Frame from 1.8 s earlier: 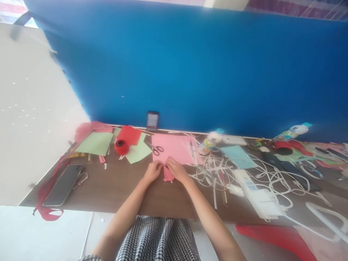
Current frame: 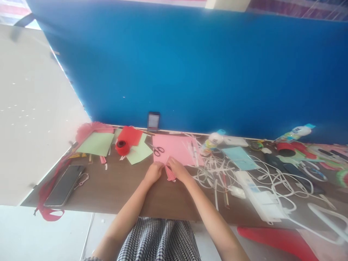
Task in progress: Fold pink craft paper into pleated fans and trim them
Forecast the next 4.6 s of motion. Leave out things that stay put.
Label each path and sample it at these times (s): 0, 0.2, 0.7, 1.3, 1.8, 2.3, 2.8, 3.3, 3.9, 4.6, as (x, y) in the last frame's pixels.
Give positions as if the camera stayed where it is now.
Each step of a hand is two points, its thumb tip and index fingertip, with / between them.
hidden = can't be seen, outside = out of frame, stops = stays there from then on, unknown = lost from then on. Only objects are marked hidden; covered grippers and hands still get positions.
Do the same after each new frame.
pink pleated paper fan: (170, 172) (170, 172) (171, 172) (170, 171) (170, 169) (170, 170) (170, 171) (170, 171) (168, 165) (170, 171)
left hand: (162, 166)/(165, 169) (162, 166)/(165, 171) (166, 165)/(168, 167) (169, 166)/(169, 167) (167, 168)/(168, 169) (168, 167)/(168, 168) (166, 166)/(167, 167) stops

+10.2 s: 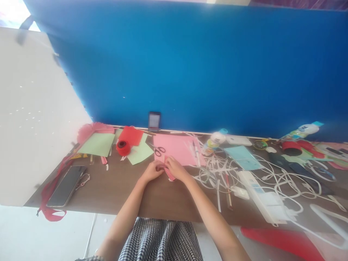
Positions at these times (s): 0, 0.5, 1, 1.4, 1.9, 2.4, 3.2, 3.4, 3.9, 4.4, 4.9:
pink pleated paper fan: (169, 170) (165, 163) (167, 167) (167, 167) stops
black-handled scissors: (158, 151) (158, 151) (158, 149) (163, 148) (178, 159) (171, 163) (174, 182) (171, 181) (167, 176) stops
right hand: (167, 163)/(167, 166) (167, 164)/(167, 167) (159, 151)/(160, 151) (165, 151)/(166, 151) (175, 157)/(175, 158) (170, 166)/(171, 165) (175, 180)/(175, 192) (172, 177)/(171, 189) (168, 172)/(167, 181) (167, 173)/(167, 182) (168, 174)/(166, 184)

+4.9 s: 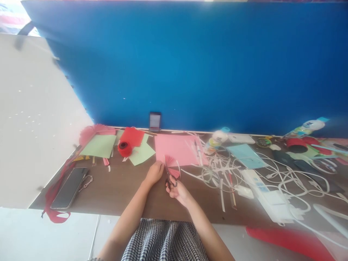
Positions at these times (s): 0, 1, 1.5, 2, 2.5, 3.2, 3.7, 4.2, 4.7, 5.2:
pink pleated paper fan: (171, 167) (169, 164) (168, 166) (168, 167) (168, 168) (170, 168) (166, 168) (166, 162) (168, 165) (168, 165)
black-handled scissors: (169, 178) (171, 177) (173, 176) (174, 177) (188, 176) (202, 180) stops
thin white tape roll: (179, 169) (179, 169) (179, 169) (179, 169) (179, 169) (179, 169) (180, 169) (163, 161) stops
left hand: (162, 165)/(163, 169) (162, 166)/(164, 170) (163, 164)/(166, 167) (163, 164)/(164, 168) (148, 153)/(149, 151) (166, 163)/(163, 161) (164, 159)/(160, 154) (161, 156)/(160, 156) (161, 156)/(158, 153) (161, 158)/(160, 156)
right hand: (170, 175)/(169, 185) (170, 173)/(171, 178) (174, 172)/(173, 176) (173, 173)/(174, 179) (188, 174)/(187, 180) (204, 182)/(204, 180) (177, 169)/(176, 168) (168, 164)/(167, 163) (171, 165)/(169, 162) (175, 165)/(172, 163)

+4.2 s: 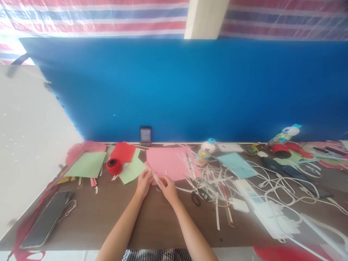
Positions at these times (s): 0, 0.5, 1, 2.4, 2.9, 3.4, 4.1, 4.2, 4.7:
thin white tape roll: (153, 175) (153, 178) (151, 177) (166, 164) (160, 171) (150, 166) (134, 168) (135, 166) (155, 172)
left hand: (151, 170)/(151, 171) (152, 171)/(149, 167) (152, 172)/(151, 170) (156, 174)/(156, 167) (157, 175)/(154, 167) (151, 170)/(148, 170) (129, 167)/(130, 164) (130, 167)/(131, 165) (147, 170)/(148, 172)
right hand: (159, 179)/(158, 178) (161, 179)/(160, 177) (166, 180)/(163, 178) (172, 167)/(174, 166) (169, 170)/(168, 168) (162, 177)/(160, 174) (168, 176)/(163, 176) (174, 174)/(168, 173) (166, 175)/(168, 165)

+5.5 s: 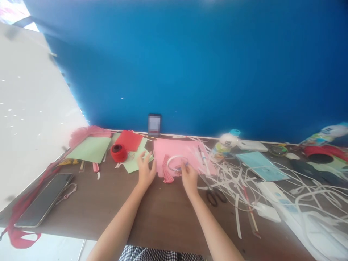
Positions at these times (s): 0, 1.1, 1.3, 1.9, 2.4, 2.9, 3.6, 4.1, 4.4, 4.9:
thin white tape roll: (177, 165) (169, 163) (169, 163) (169, 166) (168, 165) (195, 164) hidden hidden hidden hidden
left hand: (155, 162)/(153, 153) (170, 174)/(174, 174) (170, 174)/(175, 172) (171, 173)/(177, 170) (173, 175)/(174, 168) (169, 162)/(164, 155) (171, 168)/(172, 160) (168, 165)/(168, 163) (168, 165)/(170, 162) (169, 168)/(174, 166)
right hand: (182, 162)/(178, 162) (176, 171)/(173, 165) (176, 170)/(173, 167) (179, 170)/(178, 167) (173, 169)/(175, 165) (193, 161)/(193, 161) (181, 167)/(177, 167) (176, 170)/(172, 169) stops

